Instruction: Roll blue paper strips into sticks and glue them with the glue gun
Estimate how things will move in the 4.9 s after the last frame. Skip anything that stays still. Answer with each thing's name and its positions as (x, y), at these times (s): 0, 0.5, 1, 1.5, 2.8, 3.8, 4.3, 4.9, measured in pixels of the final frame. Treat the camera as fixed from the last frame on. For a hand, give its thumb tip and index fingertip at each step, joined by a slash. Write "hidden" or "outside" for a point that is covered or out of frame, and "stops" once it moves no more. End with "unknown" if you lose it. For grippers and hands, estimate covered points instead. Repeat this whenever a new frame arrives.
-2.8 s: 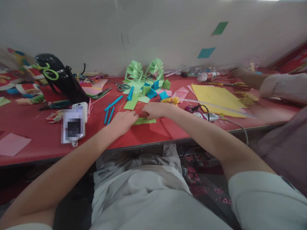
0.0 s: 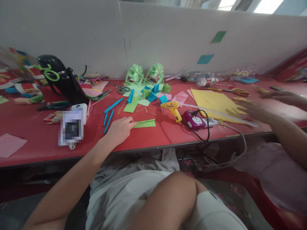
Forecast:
light green paper strip: (142, 124) (139, 125) (139, 118) (140, 120) (140, 117) stops
left hand: (128, 126)/(135, 125) (129, 125)/(135, 124) (134, 114)/(138, 114) (137, 117)/(137, 116) (137, 114)/(136, 112) (135, 111)/(133, 111) (133, 113)/(133, 111) (135, 114)/(133, 112)

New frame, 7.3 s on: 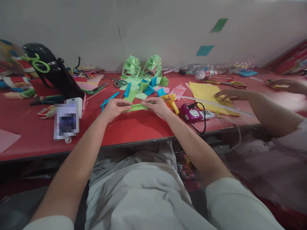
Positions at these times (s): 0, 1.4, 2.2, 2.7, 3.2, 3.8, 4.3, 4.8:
right hand: (142, 103)/(141, 103) (140, 106)/(141, 105) (139, 106)/(140, 111) (140, 104)/(141, 110) (139, 106)/(140, 108) stops

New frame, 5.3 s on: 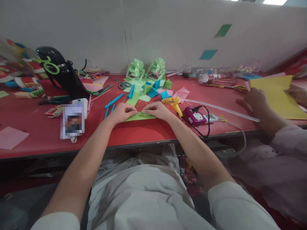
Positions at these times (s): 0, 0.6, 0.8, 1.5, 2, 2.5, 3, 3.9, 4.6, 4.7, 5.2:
left hand: (139, 113)/(137, 115) (138, 111)/(137, 113) (134, 110)/(133, 111) (131, 112)/(132, 111) (131, 115)/(133, 115) (129, 117)/(134, 116) (132, 116)/(134, 118) (130, 116)/(133, 119) (127, 116)/(132, 116) (127, 116)/(133, 117) (130, 118)/(131, 121)
right hand: (142, 112)/(141, 112) (142, 111)/(144, 113) (143, 110)/(145, 112) (145, 110)/(145, 110) (147, 113)/(144, 114) (147, 113)/(144, 114) (146, 116)/(145, 117) (149, 113)/(145, 116) (151, 112)/(147, 114) (150, 113)/(146, 114) (149, 116)/(147, 117)

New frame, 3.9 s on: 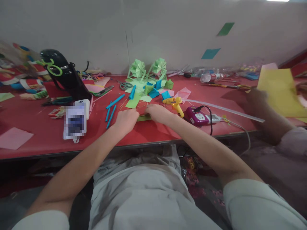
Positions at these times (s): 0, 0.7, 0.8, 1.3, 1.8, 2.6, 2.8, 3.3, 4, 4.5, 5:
right hand: (150, 114)/(146, 116) (152, 113)/(148, 114) (151, 113)/(147, 114) (150, 117)/(148, 117) (152, 113)/(149, 116) (151, 115)/(149, 116) (143, 114)/(147, 115) (141, 117)/(142, 117) (149, 117)/(145, 117) (148, 114)/(146, 115) (152, 116)/(148, 114)

